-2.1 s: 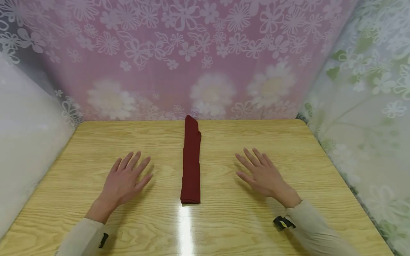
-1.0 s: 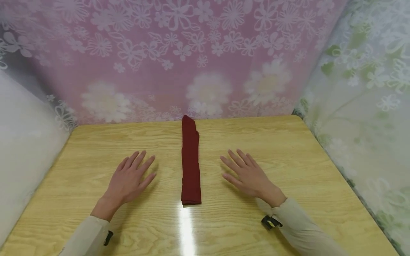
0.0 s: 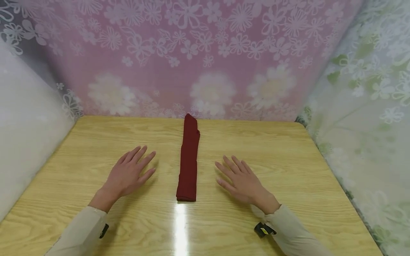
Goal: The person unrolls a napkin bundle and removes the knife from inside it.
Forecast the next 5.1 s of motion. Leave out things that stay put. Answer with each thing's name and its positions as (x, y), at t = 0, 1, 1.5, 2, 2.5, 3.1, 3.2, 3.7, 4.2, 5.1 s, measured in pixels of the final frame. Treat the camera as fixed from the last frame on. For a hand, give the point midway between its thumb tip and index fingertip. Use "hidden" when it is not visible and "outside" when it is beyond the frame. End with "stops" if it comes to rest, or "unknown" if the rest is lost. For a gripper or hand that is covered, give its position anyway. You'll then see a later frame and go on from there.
left hand: (159, 162) (164, 158) (168, 155) (173, 151) (180, 148) (186, 145) (188, 144) (194, 142) (198, 144) (198, 146)

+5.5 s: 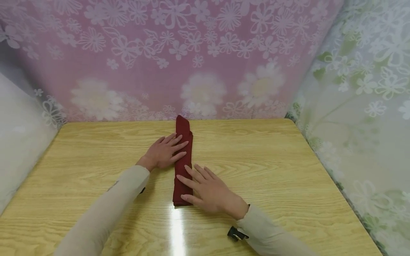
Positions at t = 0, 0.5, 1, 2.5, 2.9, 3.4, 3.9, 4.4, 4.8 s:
right hand: (185, 186) (180, 190) (179, 190) (180, 195) (180, 196) (182, 197) (183, 195) (186, 193) (195, 190)

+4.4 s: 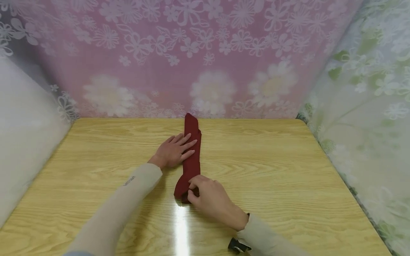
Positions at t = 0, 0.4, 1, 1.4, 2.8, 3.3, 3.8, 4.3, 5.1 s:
dark red cloth napkin: (191, 161) (191, 162) (194, 168) (195, 169) stops
right hand: (194, 191) (203, 189) (220, 190) (227, 193) (237, 197) (238, 199) (238, 199) (238, 185) (230, 183)

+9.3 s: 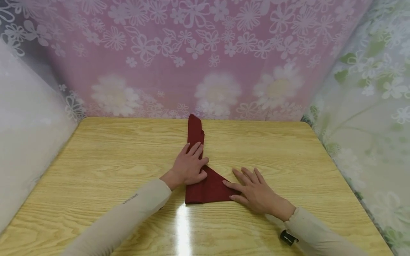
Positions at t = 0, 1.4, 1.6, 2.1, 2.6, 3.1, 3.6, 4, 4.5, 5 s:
dark red cloth napkin: (202, 178) (199, 176) (197, 176) (189, 174) (189, 174) (189, 174) (189, 173) (189, 173) (190, 175) (191, 176)
left hand: (210, 165) (196, 166) (194, 165) (184, 166) (184, 165) (187, 163) stops

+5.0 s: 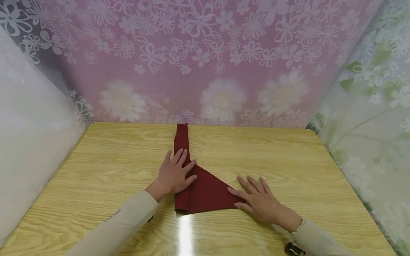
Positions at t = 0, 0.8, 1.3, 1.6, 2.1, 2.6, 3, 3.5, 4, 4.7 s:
dark red cloth napkin: (195, 182) (194, 179) (193, 179) (191, 179) (181, 178) stops
left hand: (200, 168) (193, 169) (193, 171) (188, 170) (174, 168) (172, 169) (172, 169) (173, 163) (175, 163) (178, 169)

